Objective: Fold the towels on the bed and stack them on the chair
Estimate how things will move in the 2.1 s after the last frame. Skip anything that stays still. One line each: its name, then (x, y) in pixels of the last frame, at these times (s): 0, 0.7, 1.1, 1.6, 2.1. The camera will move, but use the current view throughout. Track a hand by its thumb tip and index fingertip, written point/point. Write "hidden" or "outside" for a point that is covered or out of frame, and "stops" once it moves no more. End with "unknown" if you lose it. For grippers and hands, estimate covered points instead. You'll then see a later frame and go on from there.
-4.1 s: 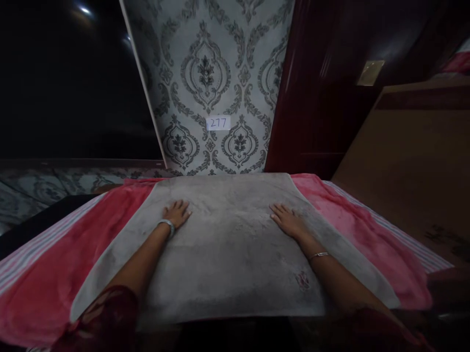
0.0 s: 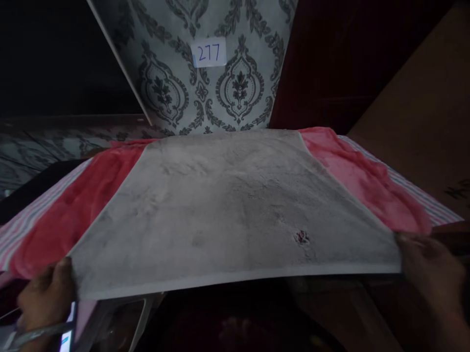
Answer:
grey towel: (229, 200) (222, 187) (222, 187) (222, 187) (217, 178)
right hand: (398, 239)/(405, 241) (360, 199)/(361, 185) (242, 169)/(238, 158) (290, 134)/(293, 130) (288, 130)/(288, 131)

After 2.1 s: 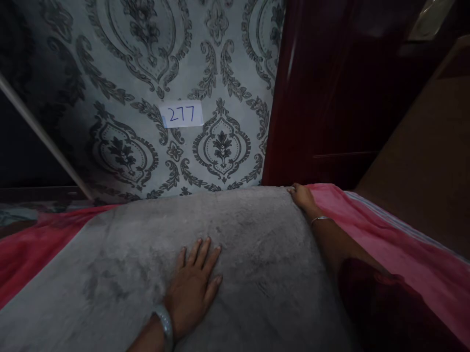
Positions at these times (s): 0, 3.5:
grey towel: (198, 269) (227, 267)
left hand: (218, 277)/(221, 249) (106, 220)/(97, 223)
right hand: (289, 189)/(290, 190) (298, 195)/(306, 201)

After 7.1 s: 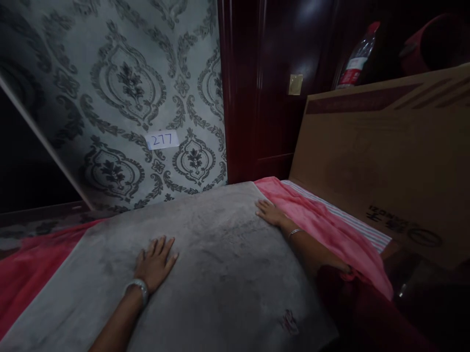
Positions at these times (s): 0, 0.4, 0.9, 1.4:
left hand: (174, 255)/(172, 240) (173, 258)/(171, 242) (173, 261)/(172, 243) (145, 237)/(139, 228)
right hand: (255, 213)/(254, 204) (232, 211)/(228, 203) (245, 196)/(244, 191) (239, 203)/(237, 196)

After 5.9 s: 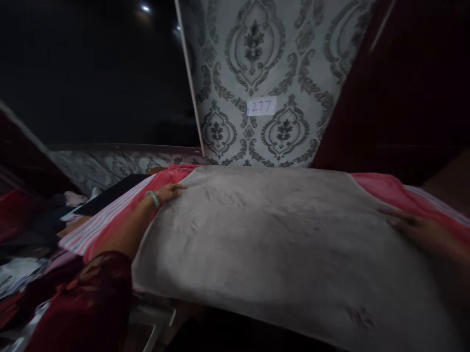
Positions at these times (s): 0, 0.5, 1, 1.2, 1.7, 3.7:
grey towel: (268, 235) (263, 234) (259, 234) (256, 233) (252, 236) (252, 237)
left hand: (183, 193)/(186, 189) (177, 184)/(174, 189) (177, 194)/(176, 195) (177, 195)/(178, 197) (192, 199)/(193, 193) (192, 199)/(191, 199)

